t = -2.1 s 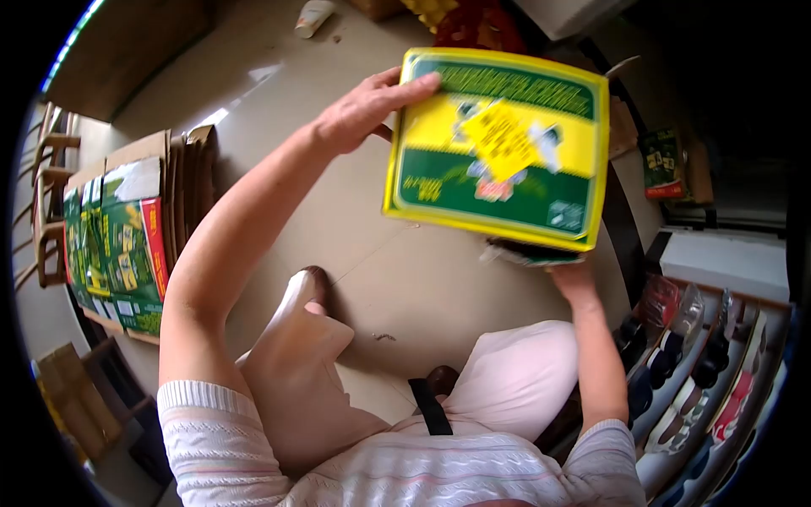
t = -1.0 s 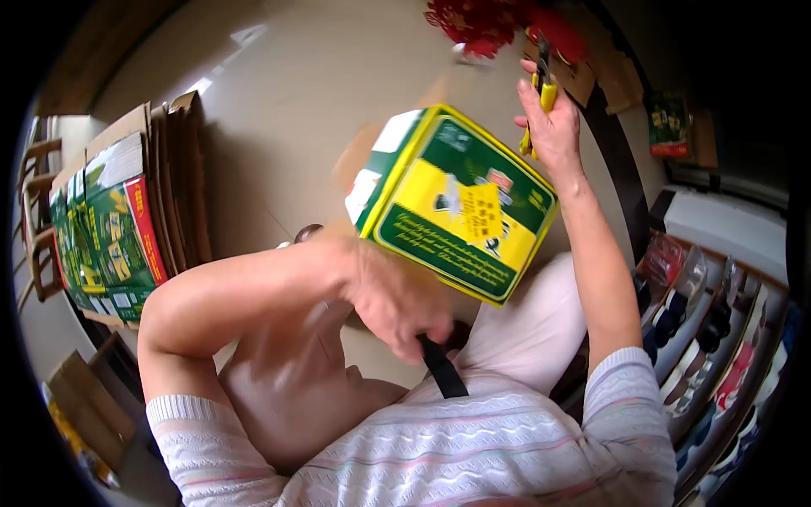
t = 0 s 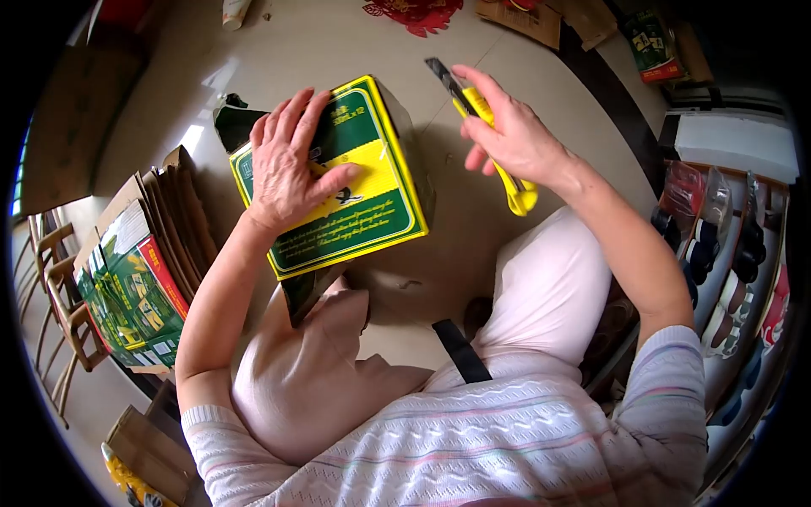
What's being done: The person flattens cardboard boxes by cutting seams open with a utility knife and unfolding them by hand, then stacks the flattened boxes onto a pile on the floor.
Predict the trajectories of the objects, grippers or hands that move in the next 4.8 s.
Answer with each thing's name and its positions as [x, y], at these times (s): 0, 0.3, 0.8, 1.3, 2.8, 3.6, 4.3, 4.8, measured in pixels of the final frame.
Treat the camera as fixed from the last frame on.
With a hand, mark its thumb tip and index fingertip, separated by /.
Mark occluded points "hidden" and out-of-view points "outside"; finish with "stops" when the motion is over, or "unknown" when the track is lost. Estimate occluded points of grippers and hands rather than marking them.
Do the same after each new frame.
green and yellow cardboard box: [336, 180] [347, 176] [374, 168] [376, 166] [301, 157] [281, 180] [298, 174] [288, 172]
yellow utility knife: [485, 133] [489, 181] [520, 187] [527, 202] [368, 135] [337, 173] [430, 157] [344, 159]
left hand: [361, 170]/[324, 92] [382, 162]/[345, 86] [414, 150]/[380, 79] [412, 149]/[380, 77] [246, 130]/[236, 96] [263, 110]/[250, 95] [252, 105]/[249, 93] [236, 110]/[236, 98]
right hand: [470, 122]/[459, 79] [476, 168]/[448, 128] [500, 163]/[465, 127] [506, 178]/[473, 153] [357, 153]/[355, 133] [336, 185]/[333, 165] [428, 165]/[429, 153] [342, 169]/[338, 151]

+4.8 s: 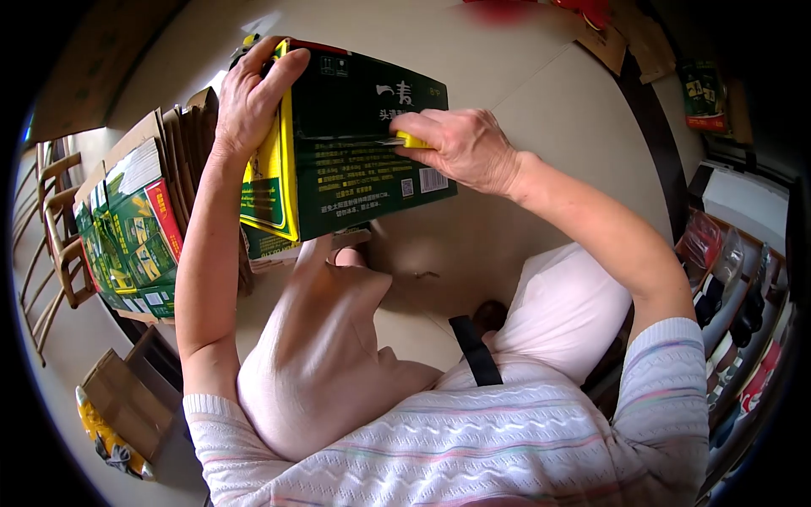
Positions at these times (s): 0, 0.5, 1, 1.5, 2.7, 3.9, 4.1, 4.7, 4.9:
green and yellow cardboard box: [342, 139] [339, 137] [345, 137] [339, 143] [334, 169] hidden hidden [347, 180] [341, 183]
yellow utility knife: [411, 139] [421, 134] [465, 135] [499, 154] [488, 186] [505, 211] [501, 200] [524, 202] [429, 145]
left hand: [299, 56]/[295, 43] [290, 56]/[291, 41] [293, 52]/[292, 41] [240, 70]/[260, 66] [359, 149]/[340, 103] unknown
right hand: [405, 150]/[406, 130] [417, 143]/[414, 125] [460, 141]/[463, 130] [474, 124]/[482, 143] [446, 151]/[472, 172] [467, 176]/[493, 201] [462, 164]/[485, 190] [480, 184]/[506, 198] [392, 155]/[418, 139]

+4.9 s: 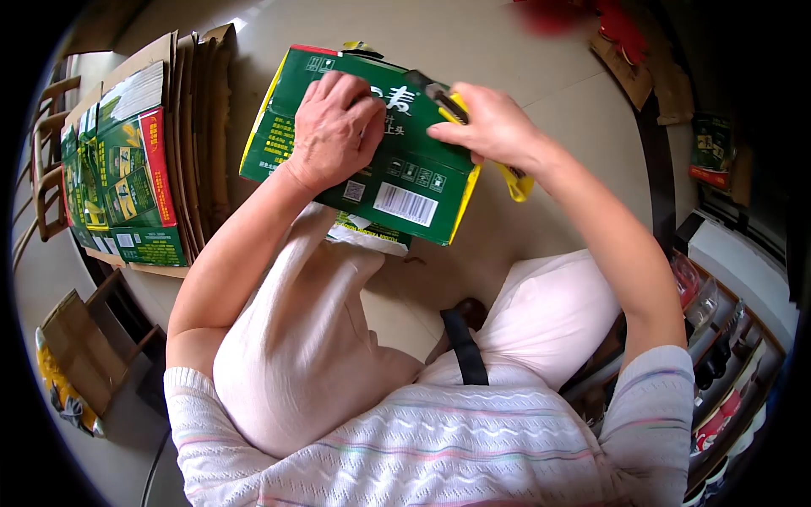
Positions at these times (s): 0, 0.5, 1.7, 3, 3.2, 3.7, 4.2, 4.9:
green and yellow cardboard box: [367, 146] [366, 143] [387, 156] [390, 128] [388, 135] [427, 141] [428, 76] [462, 79]
yellow utility knife: [469, 129] [443, 113] [414, 70] hidden hidden hidden [669, 184] [610, 214]
left hand: [380, 119]/[385, 105] [420, 161]/[397, 146] [377, 133]/[365, 132] [332, 70]/[333, 35] [377, 52]/[356, 39] [343, 65]/[345, 64] [178, 60]/[177, 58] [263, 88]/[272, 105]
right hand: [430, 129]/[457, 120] [416, 132]/[447, 120] [421, 79]/[411, 34] [489, 54]/[477, 37] [481, 76]/[471, 54] [592, 69]/[583, 52] [703, 143]/[700, 130] [620, 168]/[615, 184]

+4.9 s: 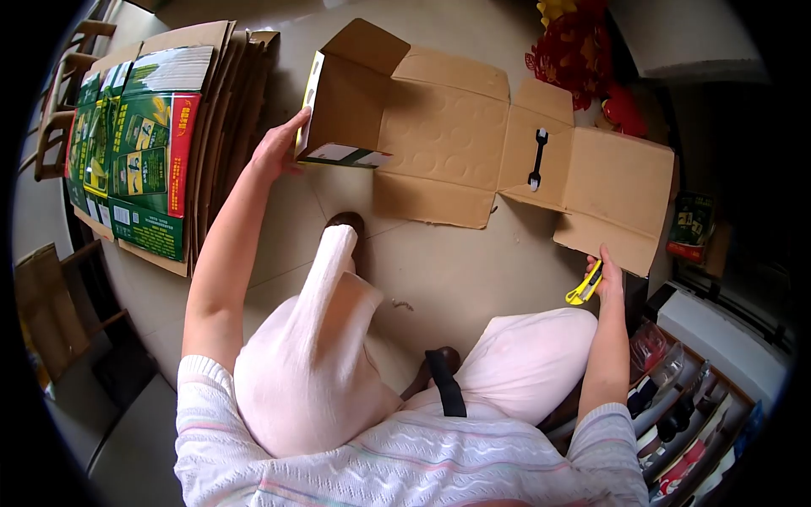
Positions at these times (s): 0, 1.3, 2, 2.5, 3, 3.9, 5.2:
green and yellow cardboard box: [482, 146] [492, 155] [501, 166] [500, 153] [522, 179] [527, 183] [499, 193]
yellow utility knife: [588, 281] [411, 241] [518, 117] [517, 110] [489, 208] [479, 197] [517, 191]
left hand: [303, 110]/[301, 127] [386, 155]/[386, 134] [455, 174]/[464, 137] [460, 179]/[470, 141] [441, 204]/[465, 180] [436, 202]/[463, 179] [433, 157]/[423, 124]
right hand: [603, 241]/[596, 255] [392, 211]/[393, 205] [495, 94]/[503, 97] [496, 98]/[501, 92] [483, 208]/[495, 181] [471, 204]/[494, 183] [499, 157]/[520, 159]

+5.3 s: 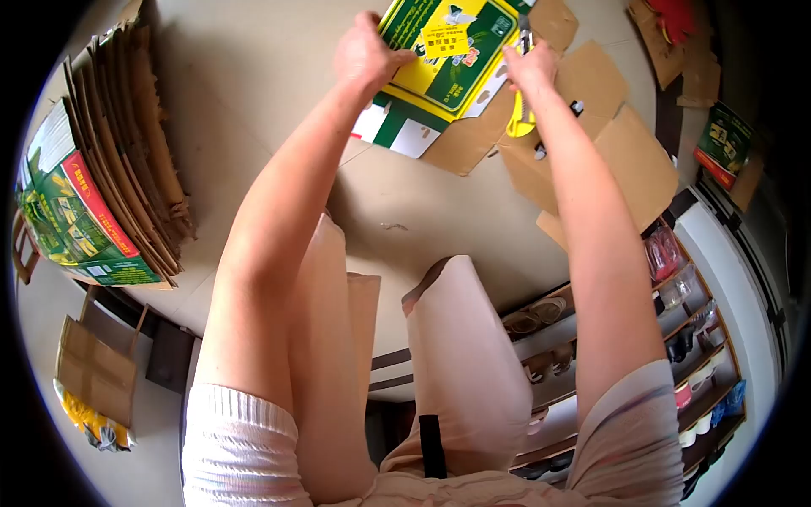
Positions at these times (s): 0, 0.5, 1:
green and yellow cardboard box: [509, 99] [560, 164] hidden
yellow utility knife: [522, 86] [497, 424] outside
left hand: [411, 56]/[375, 22] [426, 224]/[419, 202] unknown
right hand: [500, 48]/[526, 48] [484, 420]/[485, 413] outside

